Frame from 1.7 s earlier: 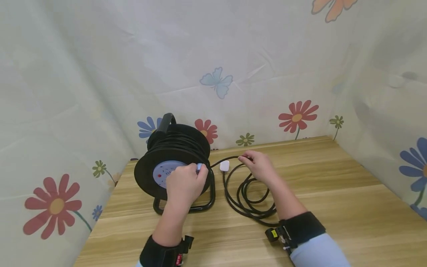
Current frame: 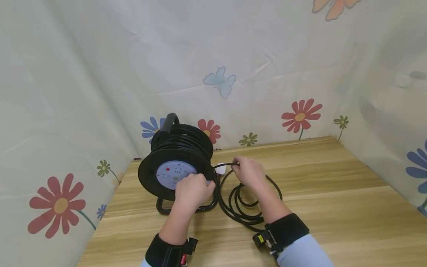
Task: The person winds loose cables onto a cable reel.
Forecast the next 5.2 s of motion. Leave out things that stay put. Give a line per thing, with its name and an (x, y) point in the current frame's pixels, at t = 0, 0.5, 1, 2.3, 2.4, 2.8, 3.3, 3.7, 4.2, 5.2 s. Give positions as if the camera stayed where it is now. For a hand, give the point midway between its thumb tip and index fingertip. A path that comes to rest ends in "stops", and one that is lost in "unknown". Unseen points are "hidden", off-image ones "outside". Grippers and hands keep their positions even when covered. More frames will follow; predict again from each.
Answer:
black cable with white plug: (246, 195) (246, 192) (253, 191) (263, 184) (264, 183) (268, 183) (273, 182) (275, 183) (278, 183) (284, 182)
right hand: (235, 165) (253, 158) (266, 158) (281, 146) (283, 146) (291, 148) (297, 156) (306, 160) unknown

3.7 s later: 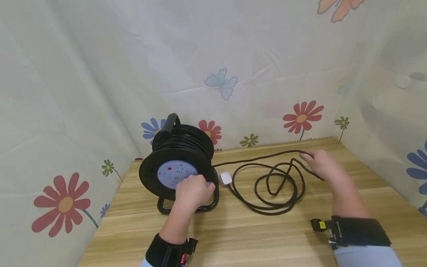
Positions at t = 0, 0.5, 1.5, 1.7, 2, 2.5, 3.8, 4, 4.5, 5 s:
black cable with white plug: (274, 182) (277, 182) (283, 181) (284, 180) (287, 182) (286, 181) (276, 181) (275, 181) (274, 183) (269, 183)
left hand: (210, 188) (210, 188) (210, 188) (210, 189) (210, 190) (210, 191) (192, 202) (187, 202) (177, 202) (167, 200)

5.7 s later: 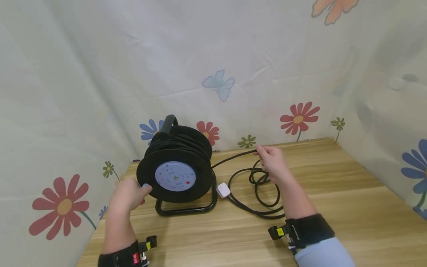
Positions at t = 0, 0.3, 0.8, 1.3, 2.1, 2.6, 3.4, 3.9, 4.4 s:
left hand: (152, 192) (148, 187) (149, 178) (156, 167) (167, 160) (165, 161) (163, 162) (164, 162) (166, 161)
right hand: (257, 150) (250, 151) (240, 155) (229, 159) (227, 164) (243, 158) (251, 157) (260, 156) (257, 159)

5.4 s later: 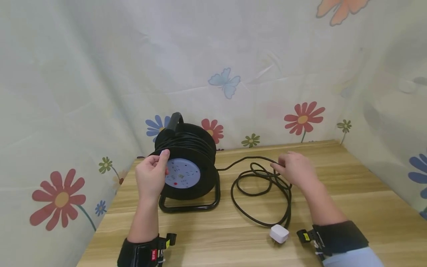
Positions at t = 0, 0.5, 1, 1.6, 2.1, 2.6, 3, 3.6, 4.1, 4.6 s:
black cable with white plug: (263, 190) (266, 189) (277, 185) (291, 180) (307, 179) (307, 175) (307, 174) (304, 177) (298, 178) (296, 177)
left hand: (172, 157) (171, 154) (170, 152) (168, 153) (168, 152) (168, 153) (168, 152) (173, 156) (180, 156) (183, 157)
right hand: (278, 167) (291, 176) unknown

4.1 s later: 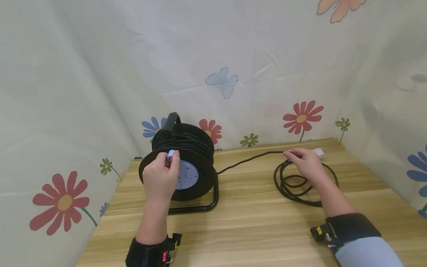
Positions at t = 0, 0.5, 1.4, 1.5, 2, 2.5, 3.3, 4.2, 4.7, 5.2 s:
black cable with white plug: (298, 179) (296, 177) (291, 178) (290, 179) (288, 180) (286, 181) (282, 182) (280, 181) (279, 180) (284, 176)
left hand: (178, 158) (181, 160) (193, 165) (196, 166) (206, 172) (211, 181) (211, 192) stops
right hand: (286, 152) (282, 150) (270, 150) (268, 150) (254, 152) (240, 156) (225, 163) (241, 162) (259, 161) (282, 154)

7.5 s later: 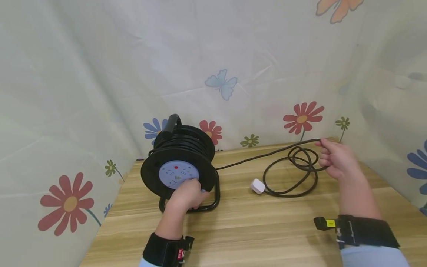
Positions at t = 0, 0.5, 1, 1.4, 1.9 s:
black cable with white plug: (291, 169) (289, 171) (286, 174) (281, 174) (277, 175)
left hand: (208, 196) (205, 201) (200, 204) (193, 204) (187, 206)
right hand: (319, 141) (313, 145) (306, 146) (297, 146) (291, 145)

